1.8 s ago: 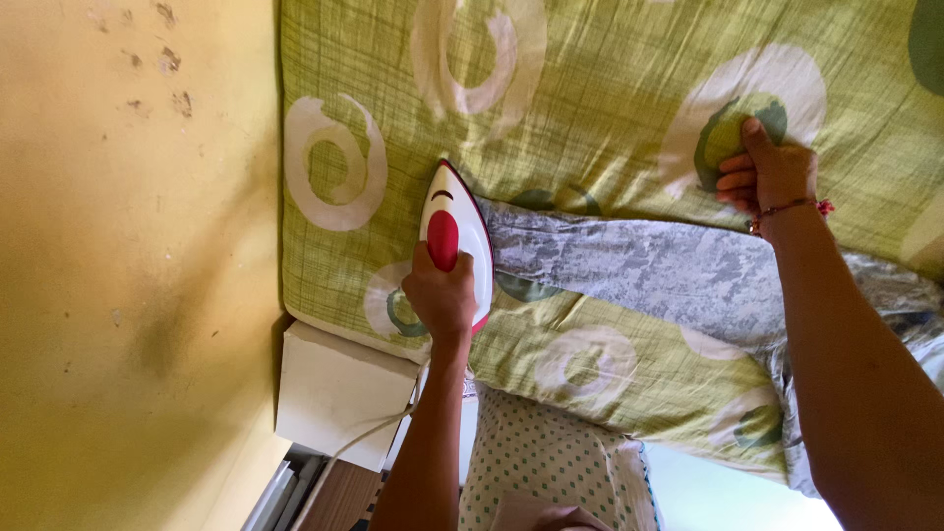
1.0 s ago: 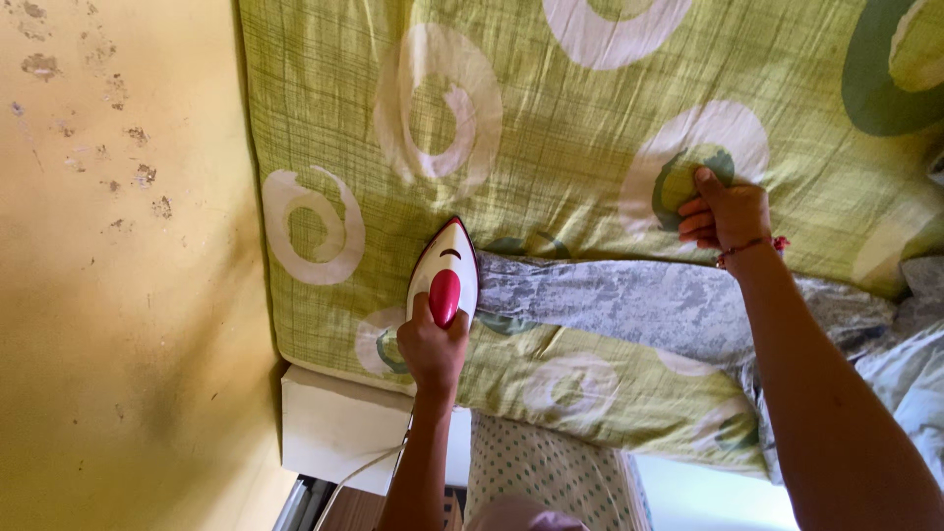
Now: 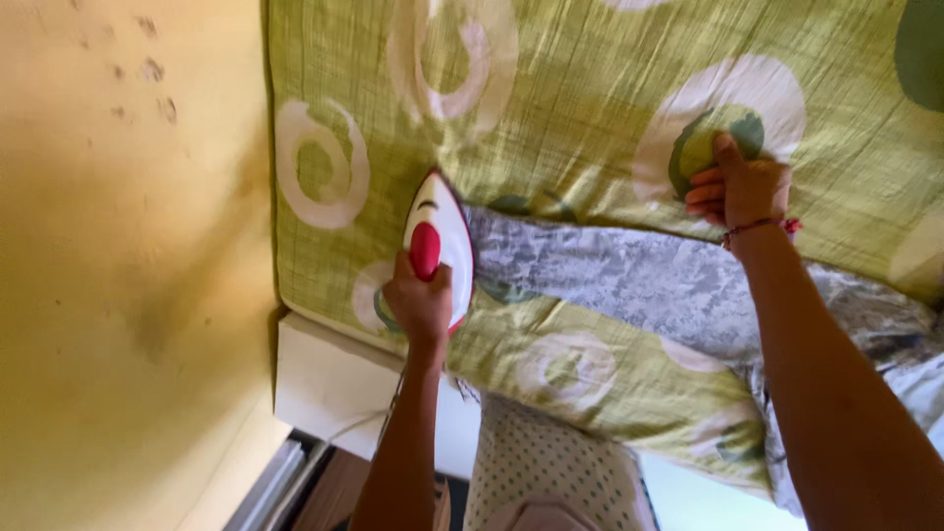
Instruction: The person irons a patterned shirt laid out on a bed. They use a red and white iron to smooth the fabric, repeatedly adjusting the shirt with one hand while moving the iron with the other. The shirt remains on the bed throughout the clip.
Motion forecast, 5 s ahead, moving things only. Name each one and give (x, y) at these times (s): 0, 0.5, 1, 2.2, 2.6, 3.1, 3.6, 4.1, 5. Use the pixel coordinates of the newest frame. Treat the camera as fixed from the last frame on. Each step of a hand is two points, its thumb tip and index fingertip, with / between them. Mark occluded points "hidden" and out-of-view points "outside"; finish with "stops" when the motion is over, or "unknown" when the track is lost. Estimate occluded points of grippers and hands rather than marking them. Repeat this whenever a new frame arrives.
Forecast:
red and white iron: (437, 251) (442, 261) (452, 279) (458, 293) (466, 278) (467, 264) (476, 247) (513, 232) (483, 322)
grey patterned shirt: (730, 302) (730, 302) (730, 302) (766, 322) (753, 331) (777, 342) (787, 333) (802, 346) (823, 334)
left hand: (442, 262)/(422, 261) (442, 273)/(426, 270) (457, 294)/(441, 294) (479, 311)/(458, 300) (489, 295)/(466, 289) (488, 273)/(470, 258) (495, 262)/(479, 250) (522, 248)/(506, 238) (499, 339)/(501, 308)
right hand: (721, 135)/(703, 184) (716, 149)/(702, 191) (559, 213)/(574, 214) (490, 201)/(506, 194) (527, 177)/(543, 176) (569, 202)/(581, 199) (572, 212)/(587, 201) (581, 217)/(598, 207) (592, 202)/(593, 194)

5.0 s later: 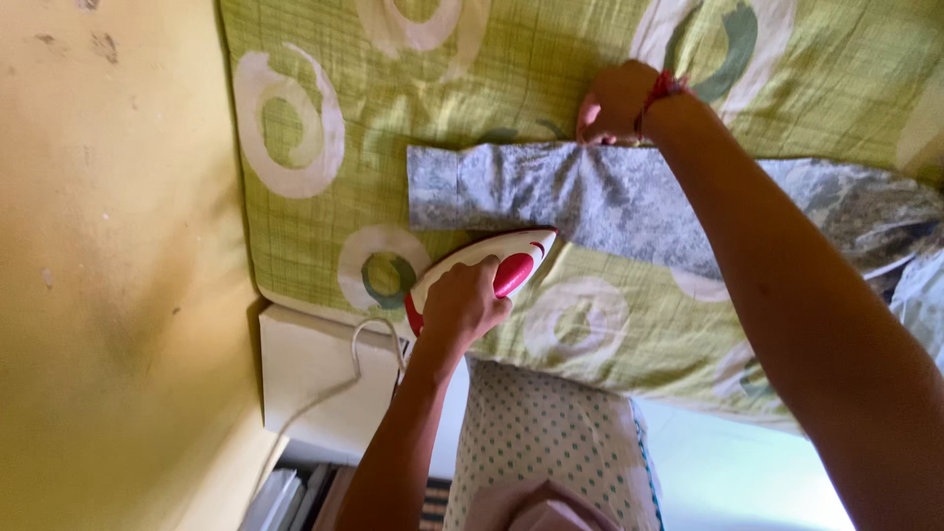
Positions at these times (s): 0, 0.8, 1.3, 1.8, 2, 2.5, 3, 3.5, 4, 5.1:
red and white iron: (484, 274) (508, 181) (496, 188) (489, 208) (502, 217) (537, 225) (546, 200) (563, 176) (562, 176) (617, 186)
grey patterned shirt: (855, 224) (806, 248) (813, 247) (808, 244) (828, 270) (825, 268) (834, 278) (843, 271) (832, 261) (823, 273)
left hand: (503, 290)/(501, 258) (528, 201)/(503, 192) (504, 205)/(479, 199) (496, 214)/(474, 213) (501, 215)/(479, 217) (556, 241)/(532, 227) (554, 210)/(534, 200) (571, 199)/(548, 183) (573, 202)/(554, 189) (633, 209)/(609, 194)
right hand: (586, 135)/(586, 127) (786, 169)/(809, 162) (807, 151)/(820, 150) (805, 156)/(819, 158) (807, 175)/(827, 180) (818, 173)/(831, 172) (827, 173)/(828, 172) (827, 167)/(830, 164) (855, 191)/(865, 198) (884, 194)/(878, 191)

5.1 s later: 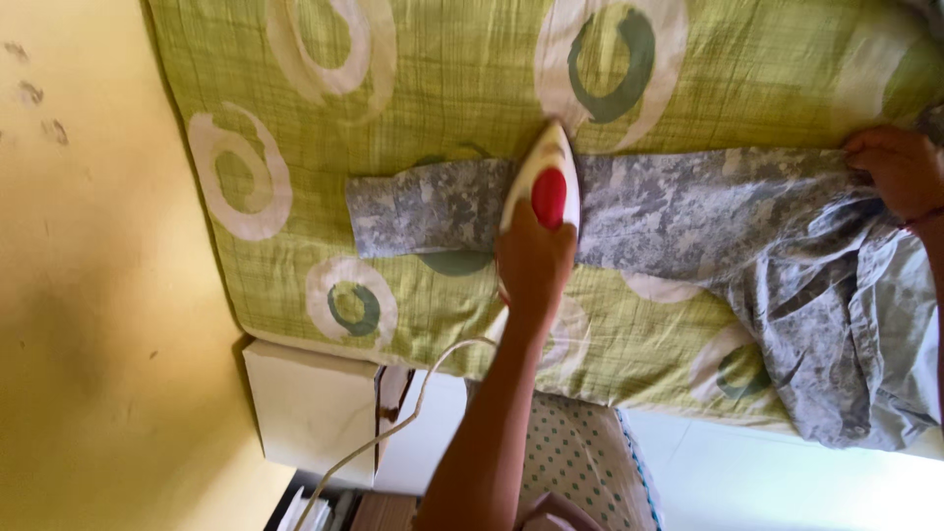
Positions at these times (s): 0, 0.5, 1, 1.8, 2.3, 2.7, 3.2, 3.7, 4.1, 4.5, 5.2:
red and white iron: (543, 207) (549, 227) (560, 243) (604, 225) (627, 240) (652, 223) (696, 214) (700, 259) (727, 235) (728, 236) (752, 239)
grey patterned shirt: (799, 254) (786, 255) (788, 252) (794, 261) (810, 263) (817, 267) (819, 276) (838, 276) (839, 281) (853, 288) (866, 289)
left hand: (560, 226)/(539, 215) (571, 239)/(536, 212) (579, 256)/(557, 248) (626, 238)/(604, 215) (649, 261)/(629, 238) (682, 248)/(654, 235) (745, 233)/(698, 219) (727, 281)/(704, 243) (755, 260)/(726, 237) (751, 265)/(725, 243) (780, 260)/(753, 236)
right hand: (842, 165)/(837, 163) (837, 154)/(834, 157) (844, 152)/(833, 153) (835, 150)/(831, 155) (833, 163)/(835, 164) (832, 154)/(835, 157) (831, 146)/(829, 154) (831, 174)/(841, 156) (843, 180)/(847, 153) (870, 170)/(862, 154) (865, 163)/(886, 149)

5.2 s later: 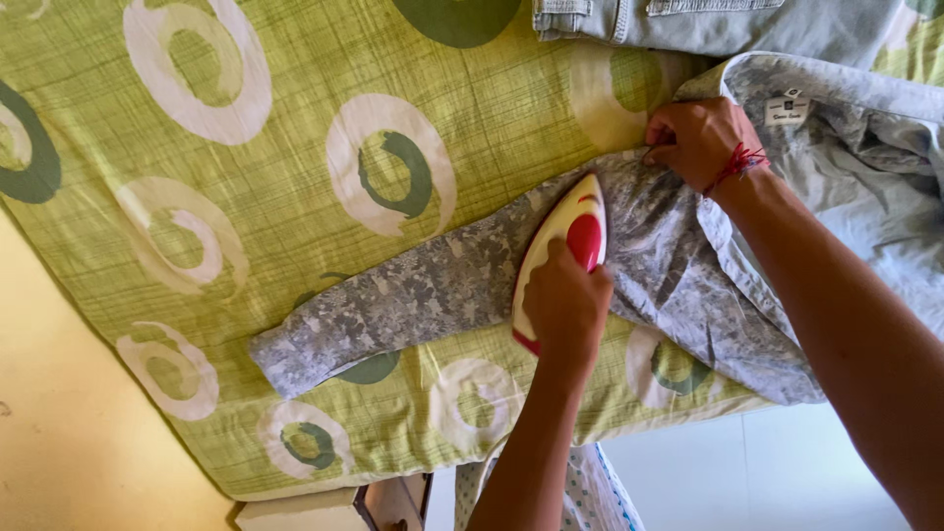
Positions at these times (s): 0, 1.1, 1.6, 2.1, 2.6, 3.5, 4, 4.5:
red and white iron: (563, 258) (571, 239) (562, 284) (586, 246) (571, 274) (580, 236) (438, 333) (408, 289)
grey patterned shirt: (684, 257) (688, 256) (687, 260) (700, 257) (733, 252) stops
left hand: (592, 267)/(565, 255) (604, 248)/(575, 244) (598, 288)/(565, 278) (614, 248)/(580, 232) (591, 287)/(561, 274) (609, 245)/(582, 212) (453, 362)/(462, 323) (423, 321)/(432, 280)
right hand: (643, 152)/(653, 136) (644, 155)/(653, 137) (658, 155)/(652, 143) (673, 147)/(659, 140) (625, 361)/(647, 381) (627, 358)/(655, 381) (627, 349)/(649, 373) (628, 357)/(649, 380)

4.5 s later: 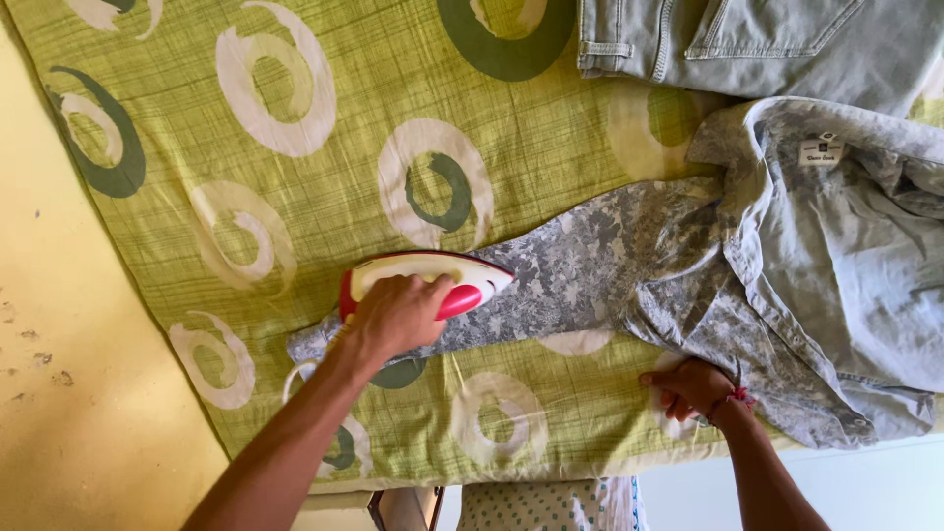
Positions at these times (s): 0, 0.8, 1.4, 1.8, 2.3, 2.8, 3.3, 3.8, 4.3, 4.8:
red and white iron: (425, 288) (510, 255) (599, 241) (581, 295) (608, 254) (612, 226) (583, 255) (575, 298) (586, 248) (384, 346)
left hand: (436, 317)/(447, 282) (530, 270)/(535, 231) (628, 253)/(603, 243) (596, 320)/(571, 293) (627, 264)/(596, 234) (624, 240)/(607, 232) (597, 259)/(575, 249) (591, 306)/(566, 295) (607, 253)/(573, 228) (379, 339)/(365, 339)

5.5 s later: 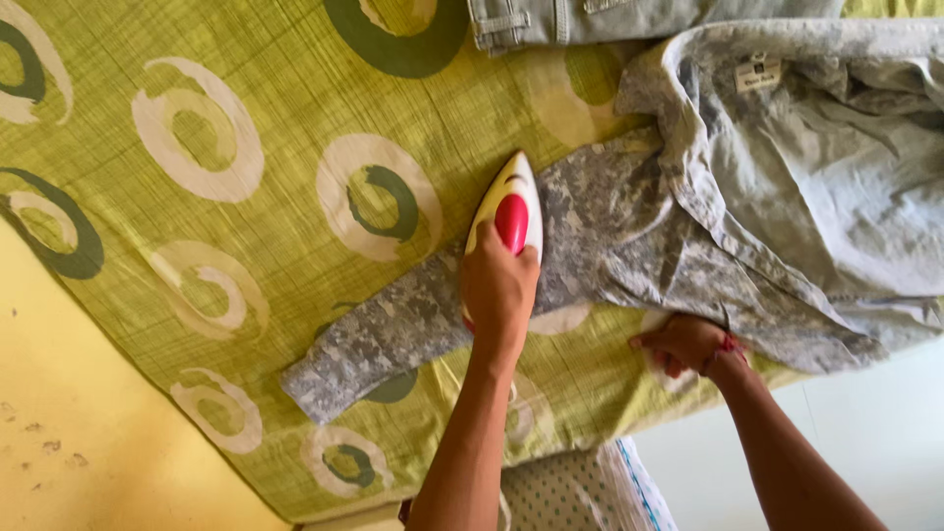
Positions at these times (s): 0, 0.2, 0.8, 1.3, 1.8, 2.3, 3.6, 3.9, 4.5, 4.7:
red and white iron: (506, 236) (497, 292) (505, 297) (533, 280) (542, 248) (553, 265) (505, 232) (407, 259) (476, 245) (391, 300)
grey patterned shirt: (699, 233) (699, 233) (715, 211) (741, 189) (740, 195) (750, 191) (731, 158) (746, 166) (682, 231) (673, 239)
left hand: (526, 239)/(493, 219) (512, 300)/(485, 290) (522, 306)/(498, 285) (548, 277)/(527, 249) (558, 257)/(535, 228) (574, 280)/(545, 257) (528, 237)/(521, 212) (424, 272)/(407, 242) (500, 257)/(490, 234) (404, 316)/(407, 285)
right hand: (634, 329)/(654, 350) (632, 321)/(644, 337) (564, 197)/(573, 116) (591, 168)/(596, 88) (618, 139)/(605, 107) (626, 112)/(628, 103) (645, 148)/(627, 101) (629, 152)/(615, 101) (625, 160)/(612, 119) (609, 174)/(613, 115)

